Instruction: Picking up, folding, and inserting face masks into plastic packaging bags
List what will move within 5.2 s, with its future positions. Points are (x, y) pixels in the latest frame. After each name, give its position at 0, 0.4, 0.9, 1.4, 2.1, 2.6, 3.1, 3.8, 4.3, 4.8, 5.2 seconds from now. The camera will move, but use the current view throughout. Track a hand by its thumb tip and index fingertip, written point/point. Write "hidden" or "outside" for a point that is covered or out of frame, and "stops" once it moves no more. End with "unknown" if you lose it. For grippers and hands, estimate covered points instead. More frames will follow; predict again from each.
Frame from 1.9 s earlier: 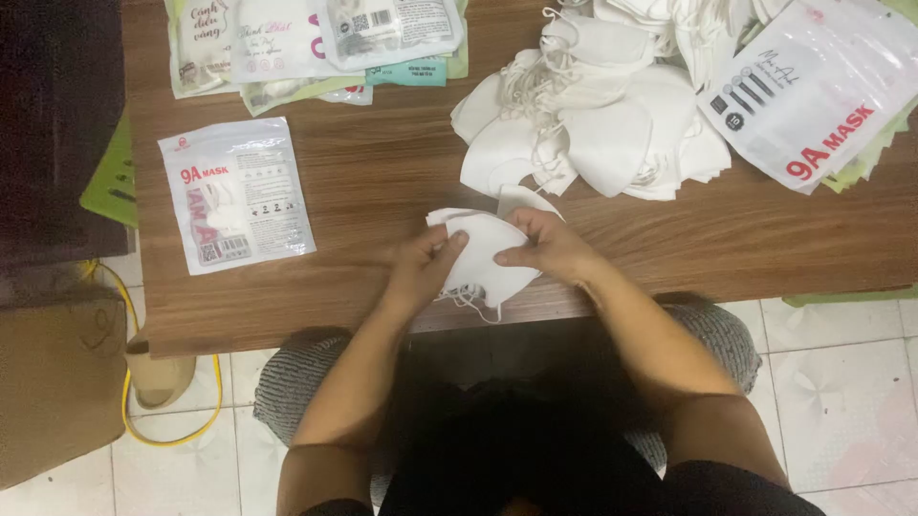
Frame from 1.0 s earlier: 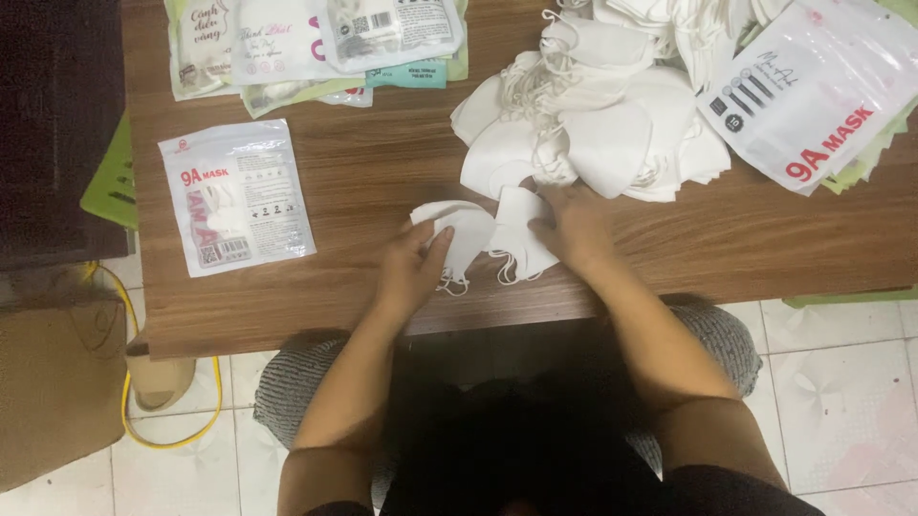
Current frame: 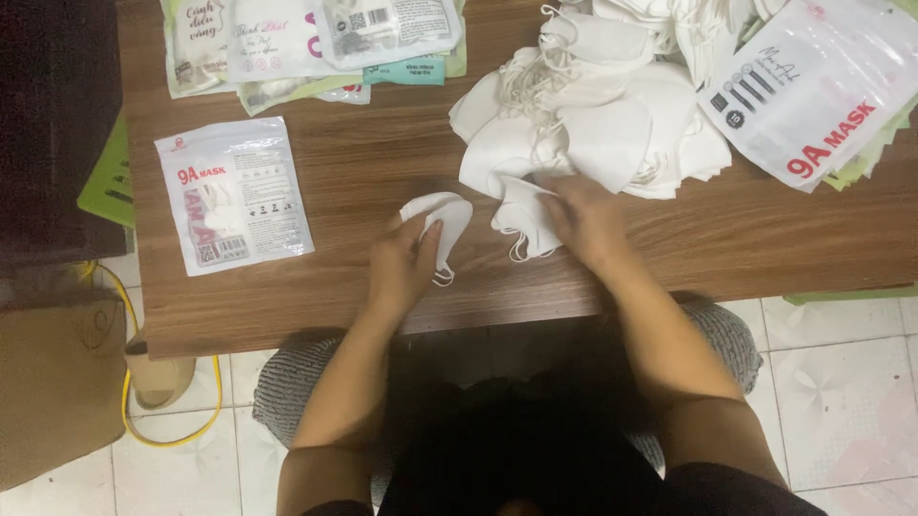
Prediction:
stack of white face masks: (442, 226) (445, 228) (447, 229) (447, 229) (449, 230) (450, 229) (449, 229) (448, 230) (443, 230) (458, 243) (473, 252)
white folded face mask: (525, 216) (516, 208) (516, 207) (516, 208) (517, 210) (516, 211) (518, 223) (515, 231) (511, 246) (499, 258) (500, 262)
left hand: (440, 220)/(438, 210) (443, 218)/(443, 214) (448, 220)/(447, 213) (451, 220)/(451, 214) (449, 224)/(449, 214) (448, 220)/(450, 213) (449, 222)/(447, 215) (454, 219)/(450, 212) (437, 218)/(439, 214) (463, 229)/(467, 228) (463, 235)/(472, 231)
right hand: (540, 196)/(537, 186) (535, 205)/(539, 188) (537, 215)/(540, 181) (537, 213)/(542, 185) (537, 215)/(540, 191) (538, 215)/(543, 188) (537, 218)/(541, 206) (533, 213)/(536, 202) (526, 217)/(526, 208) (504, 227)/(505, 218) (501, 230)/(502, 222)

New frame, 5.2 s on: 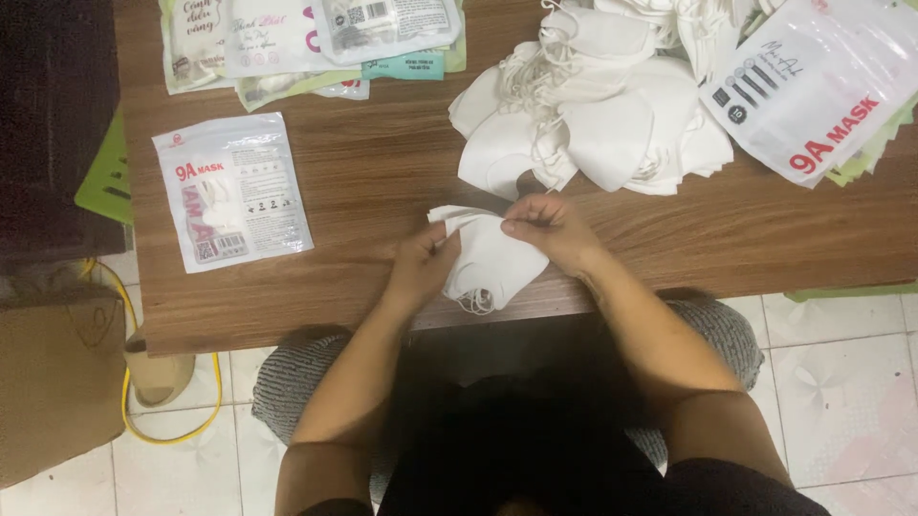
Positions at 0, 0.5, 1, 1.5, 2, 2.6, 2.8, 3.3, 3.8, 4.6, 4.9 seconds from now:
stack of white face masks: (473, 251) (464, 234) (467, 237) (346, 196) (366, 209) (393, 200) (425, 213) (470, 234) (459, 229) (451, 222) (467, 244)
white folded face mask: (496, 152) (496, 152) (496, 152) (496, 152) (511, 136) (514, 194) (499, 212) (484, 241) hidden hidden hidden
white folded face mask: (607, 139) (607, 139) (607, 139) (607, 139) (607, 139) (607, 139) (607, 139) (607, 139) (601, 143) (590, 176) (516, 264)
left hand: (464, 233)/(473, 229) (434, 214)/(430, 210) (432, 213)/(444, 214) (307, 191)/(313, 186) (330, 202)/(335, 182) (387, 201)/(381, 186) (433, 208)/(429, 193) (454, 218)/(452, 208) (449, 215)/(447, 207) (435, 206)/(438, 204) (471, 224)/(471, 233)
right hand: (502, 229)/(503, 221) (503, 242)/(503, 213) (507, 239)/(506, 223) (503, 222)/(502, 214) (472, 177)/(476, 164) (551, 172)/(545, 156) (527, 181)/(523, 169) (510, 202)/(505, 184) (606, 152)/(648, 108) (583, 172)/(591, 156) (506, 243)/(508, 227)

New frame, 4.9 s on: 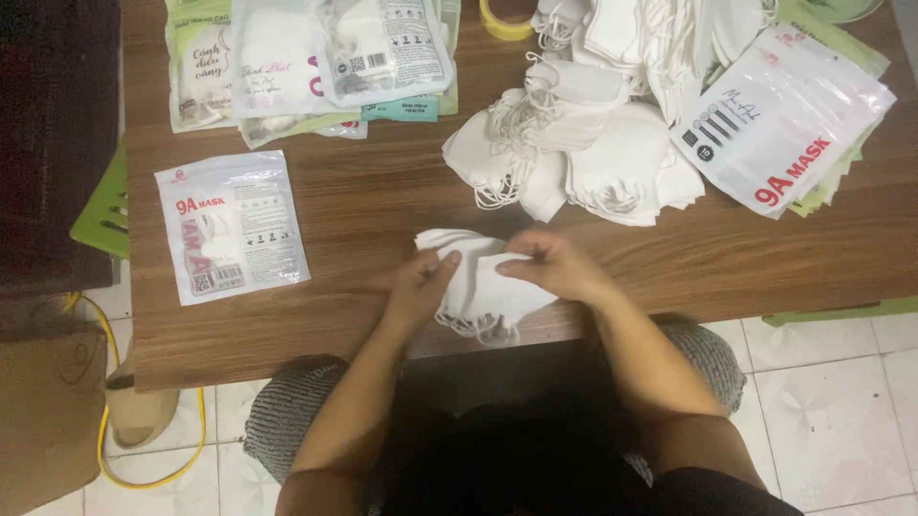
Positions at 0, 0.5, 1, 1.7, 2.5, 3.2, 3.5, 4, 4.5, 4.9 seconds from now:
stack of white face masks: (462, 272) (488, 293) (466, 265) (469, 278) (473, 276) (469, 269) (471, 276) (470, 275) (477, 289) (481, 296)
left hand: (466, 253)/(466, 262) (485, 266)/(476, 291) (447, 245)/(451, 251) (434, 236)/(420, 219) (427, 237)/(446, 242) (411, 245)/(435, 230) (419, 250)/(438, 229) (438, 246)/(452, 249) (475, 303)/(460, 240) (479, 263)/(470, 260)
right hand: (500, 271)/(501, 255) (482, 276)/(487, 266) (499, 252)/(499, 232) (476, 275)/(471, 250) (478, 277)/(476, 252) (472, 275)/(474, 258) (463, 275)/(463, 254) (478, 292)/(475, 263) (477, 294)/(479, 275) (478, 295)/(478, 274)

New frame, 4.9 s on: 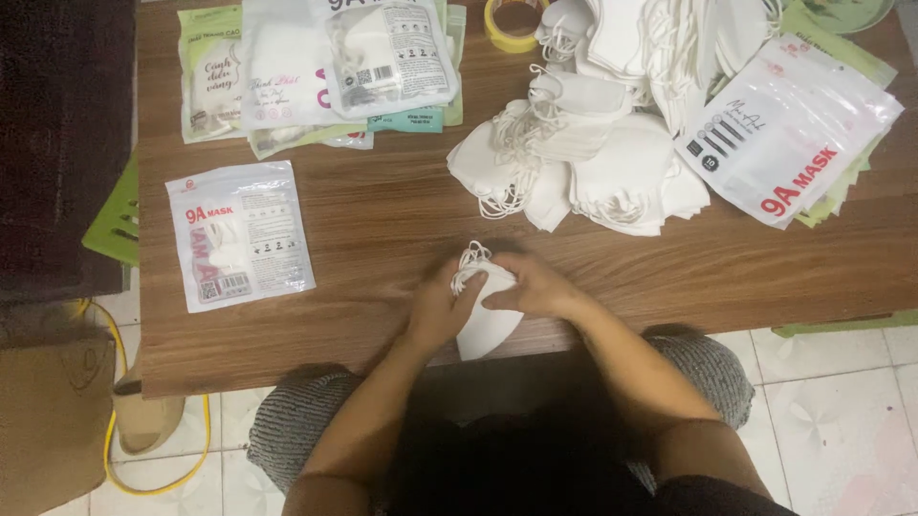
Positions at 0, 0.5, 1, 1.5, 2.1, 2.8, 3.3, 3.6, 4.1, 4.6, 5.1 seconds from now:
stack of white face masks: (485, 304) (474, 285) (466, 277) (468, 280) (471, 282) stops
left hand: (483, 271)/(474, 268) (447, 246)/(448, 261) (442, 228)/(456, 253) (438, 239)/(454, 264) (444, 233)/(460, 253) (447, 237)/(462, 261) (451, 226)/(464, 247) (442, 235)/(455, 256) (457, 228)/(470, 250) (452, 233)/(464, 257) (450, 232)/(463, 255)
right hand: (482, 302)/(483, 281) (502, 249)/(497, 222) (504, 255)/(494, 224) (502, 255)/(496, 241) (498, 254)/(493, 233) (500, 252)/(493, 239) (498, 251)/(492, 241) (491, 261)/(488, 243) (492, 261)/(488, 243) (494, 262)/(492, 231) (492, 263)/(490, 246)

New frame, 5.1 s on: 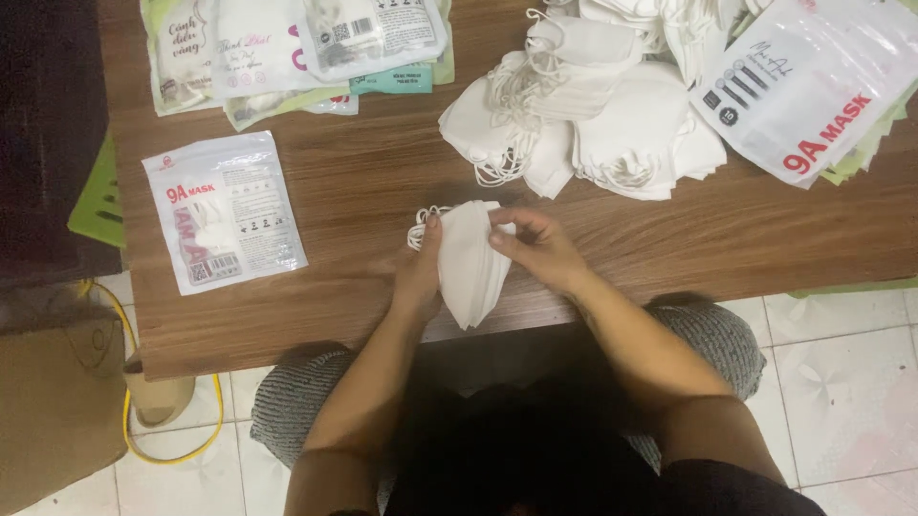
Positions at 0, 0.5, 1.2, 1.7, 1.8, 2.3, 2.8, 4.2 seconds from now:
left hand: (442, 206)/(458, 229) (439, 208)/(457, 229) (438, 214)/(453, 230) (441, 212)/(457, 229) (443, 212)/(457, 227) (441, 211)/(456, 230) (440, 215)/(455, 238) (486, 258)/(471, 230)
right hand: (489, 237)/(486, 219) (490, 235)/(485, 210) (490, 233)/(485, 209) (492, 227)/(486, 207) (492, 231)/(486, 210) (487, 239)/(482, 214) (489, 234)/(485, 200) (483, 274)/(482, 259)

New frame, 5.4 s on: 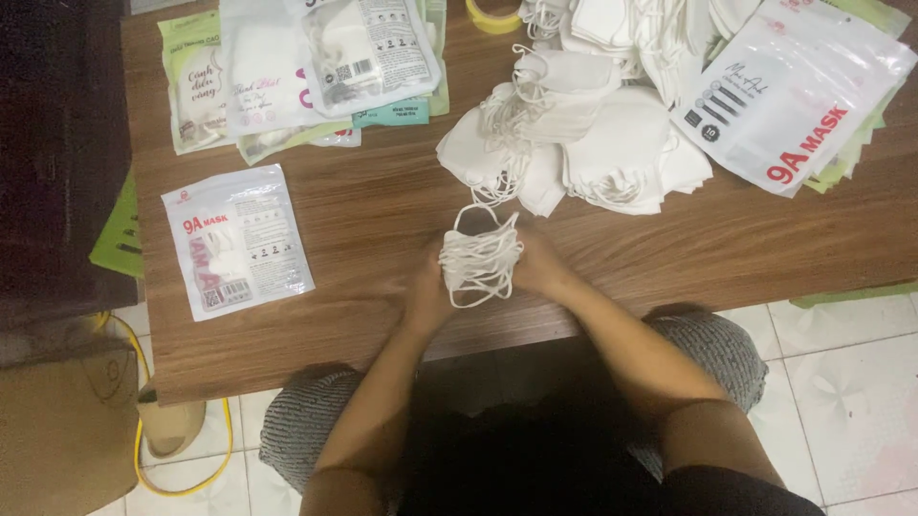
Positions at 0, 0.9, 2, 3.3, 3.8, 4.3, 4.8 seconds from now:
stack of white face masks: (479, 261) (484, 271) (422, 223) (297, 221) (484, 250) (522, 254) (554, 220)
9A MASK plastic bag with black stripes: (780, 92) (780, 92) (797, 94) (451, 252) stops
left hand: (478, 277)/(459, 234) (479, 277)/(468, 245) (446, 246)/(438, 237) (351, 236)/(361, 249) (492, 302)/(468, 261) (504, 305)/(483, 265) (515, 294)/(488, 236)
right hand: (483, 266)/(486, 240) (490, 266)/(491, 251) (751, 193)/(763, 140) (378, 290)/(374, 240) (514, 295)/(501, 229) (523, 260)/(524, 237) (556, 204)/(571, 175)

